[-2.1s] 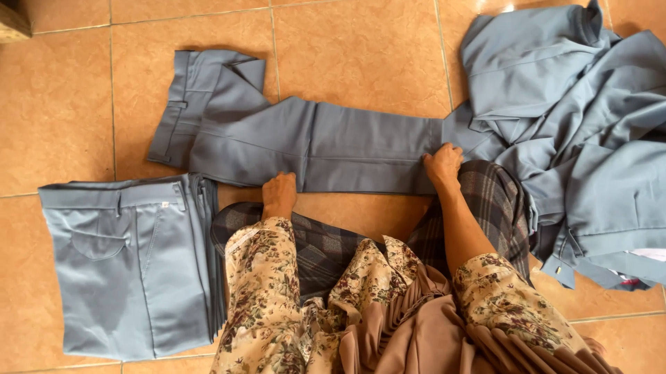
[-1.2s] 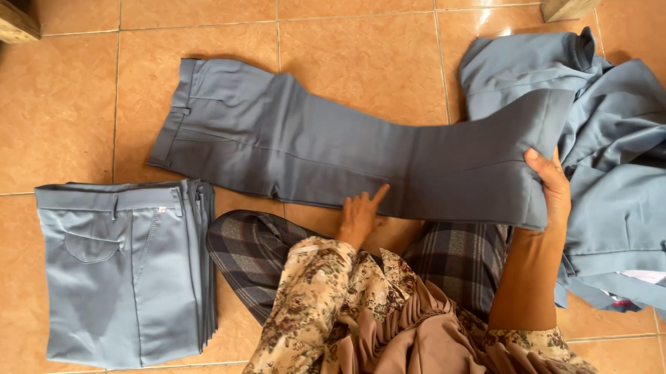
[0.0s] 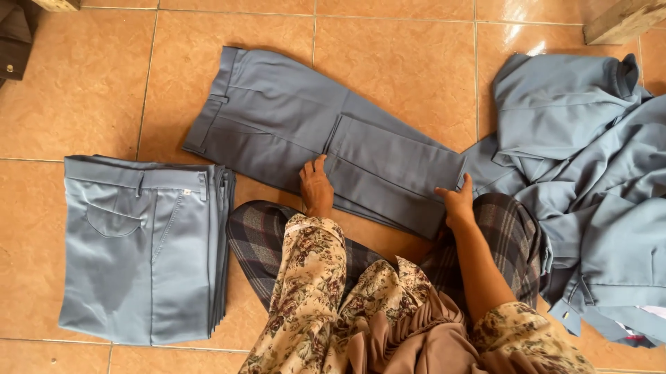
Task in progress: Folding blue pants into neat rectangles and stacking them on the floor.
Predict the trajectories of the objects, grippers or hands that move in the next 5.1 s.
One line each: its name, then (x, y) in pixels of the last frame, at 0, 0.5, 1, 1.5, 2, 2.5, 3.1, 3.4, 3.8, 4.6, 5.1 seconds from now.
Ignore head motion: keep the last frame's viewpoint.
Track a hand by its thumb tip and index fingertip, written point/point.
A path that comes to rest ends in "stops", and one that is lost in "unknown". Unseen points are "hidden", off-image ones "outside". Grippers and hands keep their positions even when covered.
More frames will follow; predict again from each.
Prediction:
blue pants: (323, 140) (387, 145) (381, 160) (385, 150) (373, 147) (312, 154) (356, 143) (356, 144) (359, 172) (236, 169) (142, 262)
left hand: (324, 177)/(324, 158) (376, 202)/(388, 174) (410, 222)/(398, 226) (356, 198)/(365, 188) (327, 174)/(302, 170) (298, 171)/(295, 158) (372, 200)/(380, 224) (362, 194)/(356, 197) (361, 224)/(353, 222) (205, 264)/(198, 247) (159, 328)/(126, 327)
right hand: (438, 188)/(470, 174) (503, 162)/(512, 135) (365, 151)/(384, 127) (385, 185)/(394, 159) (370, 215)/(387, 171) (373, 216)/(353, 186) (382, 194)/(384, 189) (381, 191)/(385, 190) (414, 152)/(423, 161) (296, 82)/(303, 66) (198, 216)/(212, 190)

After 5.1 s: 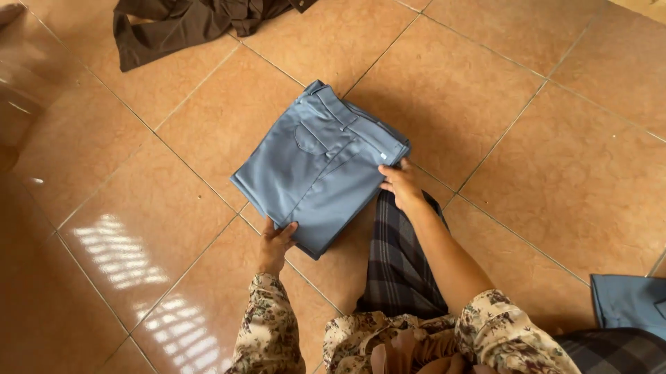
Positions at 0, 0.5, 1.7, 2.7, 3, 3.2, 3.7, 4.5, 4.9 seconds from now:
blue pants: (321, 168) (324, 167) (625, 178) stops
left hand: (298, 222)/(274, 204) (289, 228)/(260, 214) (461, 157)/(452, 131) outside outside outside outside outside outside
right hand: (378, 165)/(394, 154) (380, 168)/(390, 158) (469, 166)/(490, 139) outside outside outside outside outside outside

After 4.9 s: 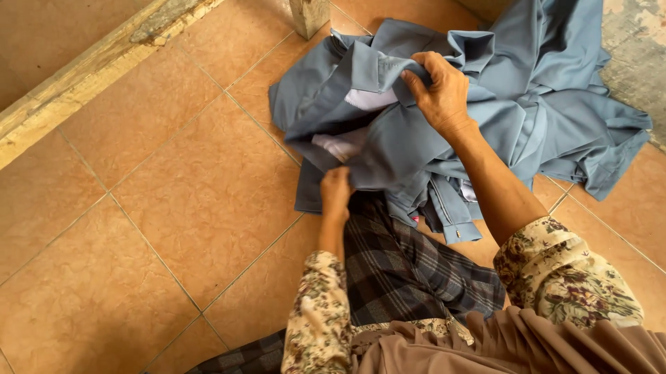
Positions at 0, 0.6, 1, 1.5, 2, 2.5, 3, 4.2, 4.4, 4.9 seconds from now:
blue pants: (401, 125) (418, 168) (416, 161) (420, 159) (427, 158) (419, 158) (416, 155) (376, 167) (342, 174) (249, 194)
left hand: (346, 169)/(349, 171) (283, 224)/(313, 214) (292, 227)/(309, 217) (294, 223)/(312, 214) (291, 222)/(310, 210) (303, 224)/(314, 216) (304, 224)/(311, 219) (211, 220)/(236, 210) (174, 229)/(202, 219) (35, 332)/(72, 307)
right hand: (407, 75)/(414, 65) (308, 215)/(313, 217) (293, 215)/(305, 180) (311, 178)/(305, 165) (320, 142)/(320, 145) (299, 218)/(304, 203) (292, 230)/(297, 220) (346, 217)/(340, 202) (356, 179)/(360, 169) (266, 191)/(259, 195)

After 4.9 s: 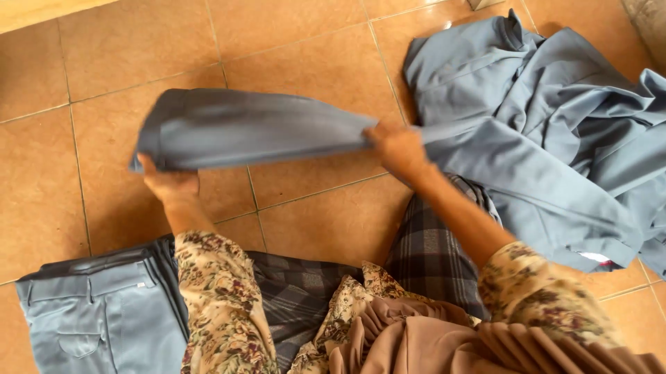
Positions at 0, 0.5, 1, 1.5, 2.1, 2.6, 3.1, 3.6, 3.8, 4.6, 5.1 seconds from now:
blue pants: (333, 133) (339, 157) (291, 156) (250, 160) (253, 170) (259, 179) (262, 173) (259, 174) (260, 161) (263, 171) (272, 170)
left hand: (131, 152)/(158, 148) (302, 196)/(321, 209) (261, 160)/(268, 169) (147, 160)/(167, 158) (103, 232)/(116, 221) (257, 204)/(237, 188) (280, 221)/(279, 200) (259, 207)/(258, 205) (234, 200)/(230, 192) (258, 220)/(260, 219) (280, 218)/(281, 193)
right hand: (379, 136)/(371, 136) (340, 188)/(346, 190) (370, 201)/(377, 180) (407, 177)/(417, 165) (409, 170)/(399, 165) (393, 166)/(405, 153) (398, 161)/(405, 156) (384, 130)/(394, 104) (390, 104)/(390, 75) (394, 160)/(408, 149) (395, 145)/(402, 130)

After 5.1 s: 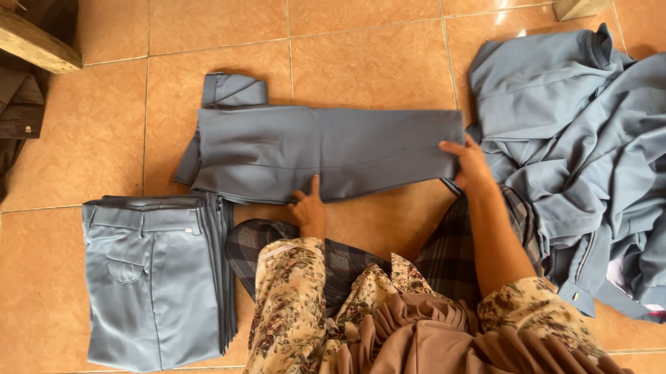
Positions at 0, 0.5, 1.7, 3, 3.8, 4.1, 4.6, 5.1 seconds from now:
blue pants: (312, 151) (342, 162) (304, 159) (353, 162) (326, 155) (339, 158) (358, 152) (354, 151)
left hand: (311, 199)/(316, 174) (403, 231)/(406, 197) (307, 181)/(302, 179) (357, 198)/(360, 179) (396, 232)/(392, 213) (412, 237)/(411, 230) (323, 179)/(304, 177) (298, 179)/(288, 176)
right hand: (440, 145)/(450, 132) (504, 122)/(520, 86) (427, 174)/(433, 166) (493, 164)/(524, 127) (303, 148)/(305, 118) (364, 188)/(364, 162) (390, 183)/(391, 156) (386, 185)/(388, 161)

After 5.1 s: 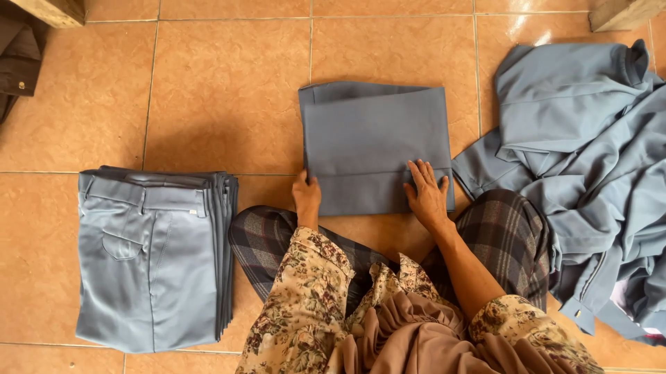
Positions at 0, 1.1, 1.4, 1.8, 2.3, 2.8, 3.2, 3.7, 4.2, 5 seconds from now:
blue pants: (377, 149) (319, 163) (366, 136) (382, 136) (380, 189) (279, 194) (155, 270) (150, 265) stops
left hand: (316, 171)/(305, 167) (331, 156)/(298, 149) (406, 143)/(400, 135) (373, 187)/(366, 193) (390, 225)/(360, 204) (243, 269)/(214, 240) (153, 350)/(123, 348) (143, 333)/(85, 348) (208, 232)/(177, 219) (422, 149)/(417, 127)
right hand: (406, 186)/(410, 163) (376, 214)/(377, 209) (393, 195)/(397, 187) (404, 186)/(410, 184) (437, 164)/(440, 163) (358, 118)/(362, 95) (203, 204)/(224, 174) (202, 216)/(186, 181) (226, 204)/(209, 179) (443, 144)/(461, 118)

